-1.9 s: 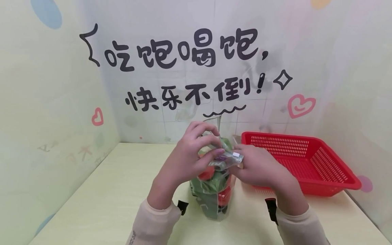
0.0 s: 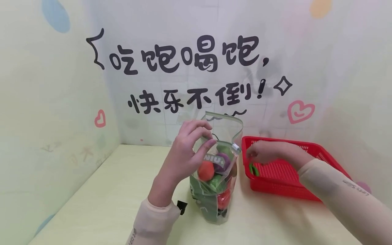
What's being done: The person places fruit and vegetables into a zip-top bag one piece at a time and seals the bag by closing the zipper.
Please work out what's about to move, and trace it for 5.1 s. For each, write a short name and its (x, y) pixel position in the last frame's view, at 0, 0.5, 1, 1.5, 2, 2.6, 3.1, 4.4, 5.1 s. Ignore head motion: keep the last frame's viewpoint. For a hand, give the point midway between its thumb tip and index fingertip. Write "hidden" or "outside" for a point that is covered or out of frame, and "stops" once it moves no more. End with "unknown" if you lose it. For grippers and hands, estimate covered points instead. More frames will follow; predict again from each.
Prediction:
clear zip-top bag: (216, 170) (214, 170) (213, 170) (214, 170) (214, 170) (215, 177) (212, 178) (217, 173) (216, 169)
pair of green chili peppers: (254, 169) (251, 166) (258, 156) (266, 136) (263, 120) (239, 148) (229, 147) (232, 177) (228, 172)
right hand: (246, 167) (248, 179) (251, 164) (258, 141) (265, 121) (232, 144) (221, 148) (235, 163) (243, 135)

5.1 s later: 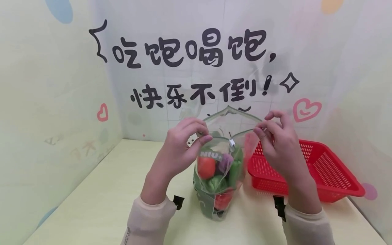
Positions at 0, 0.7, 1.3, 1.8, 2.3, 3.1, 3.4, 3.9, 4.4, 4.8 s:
clear zip-top bag: (220, 167) (222, 170) (220, 172) (219, 174) (218, 176) (203, 190) (212, 194) (216, 189) (218, 183) (219, 172)
pair of green chili peppers: (234, 171) (229, 178) (225, 178) (219, 184) (212, 190) (179, 196) (188, 206) (196, 196) (199, 185) (201, 176)
left hand: (205, 139) (219, 160) (214, 160) (211, 169) (193, 171) (138, 153) (145, 151) (163, 142) (166, 135) (170, 133)
right hand: (249, 132) (231, 149) (222, 149) (215, 163) (215, 154) (259, 156) (268, 155) (263, 145) (260, 135) (258, 133)

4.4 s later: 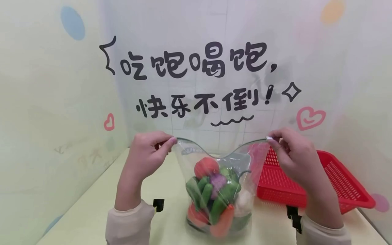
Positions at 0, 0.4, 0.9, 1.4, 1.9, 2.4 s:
clear zip-top bag: (220, 191) (221, 180) (220, 194) (221, 191) (216, 178) hidden
pair of green chili peppers: (202, 193) (203, 183) (201, 196) (204, 187) hidden hidden
left hand: (170, 143) (174, 142) (173, 138) (182, 132) (195, 142) unknown
right hand: (261, 143) (259, 141) (258, 140) (258, 137) (247, 145) unknown

